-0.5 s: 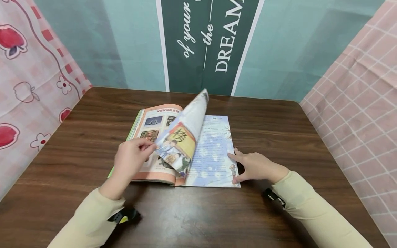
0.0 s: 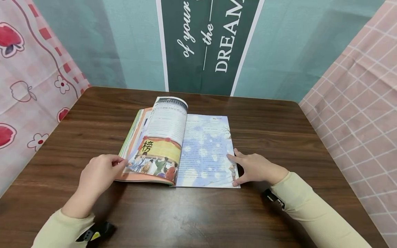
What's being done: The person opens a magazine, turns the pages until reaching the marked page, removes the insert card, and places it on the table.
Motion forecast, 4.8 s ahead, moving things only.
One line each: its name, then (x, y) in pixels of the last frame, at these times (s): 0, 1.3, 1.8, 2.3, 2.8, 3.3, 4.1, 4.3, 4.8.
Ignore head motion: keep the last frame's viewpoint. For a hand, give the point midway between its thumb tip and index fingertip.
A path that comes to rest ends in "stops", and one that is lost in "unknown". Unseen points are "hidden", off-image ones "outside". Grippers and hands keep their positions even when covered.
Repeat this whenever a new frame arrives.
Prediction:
left hand: (128, 164) (196, 153) (232, 153) (220, 145) (179, 134) (134, 141) (119, 174) (119, 176) (145, 163)
right hand: (235, 172) (238, 161) (237, 161) (237, 150) (235, 157) (233, 166) (235, 170) (234, 167) (237, 158)

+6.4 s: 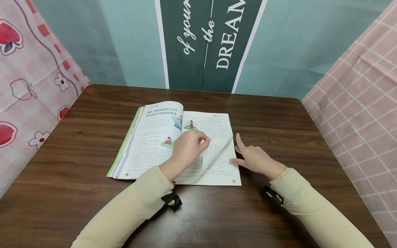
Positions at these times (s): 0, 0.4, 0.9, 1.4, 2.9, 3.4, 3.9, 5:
left hand: (213, 141) (181, 134) (140, 145) (128, 162) (229, 152) (219, 145) (174, 141) (120, 174)
right hand: (239, 149) (236, 164) (235, 171) (235, 170) (236, 160) (235, 152) (235, 164) (235, 170)

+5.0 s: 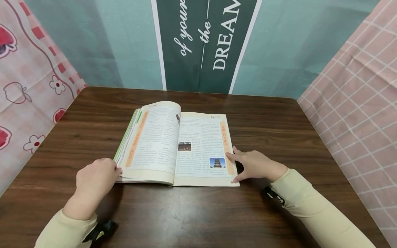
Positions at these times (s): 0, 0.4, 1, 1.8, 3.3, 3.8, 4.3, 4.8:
left hand: (118, 177) (118, 177) (169, 158) (235, 155) (135, 149) (117, 172) (111, 182) (117, 181)
right hand: (234, 169) (234, 161) (233, 159) (234, 159) (234, 168) (221, 151) (206, 140) (207, 137)

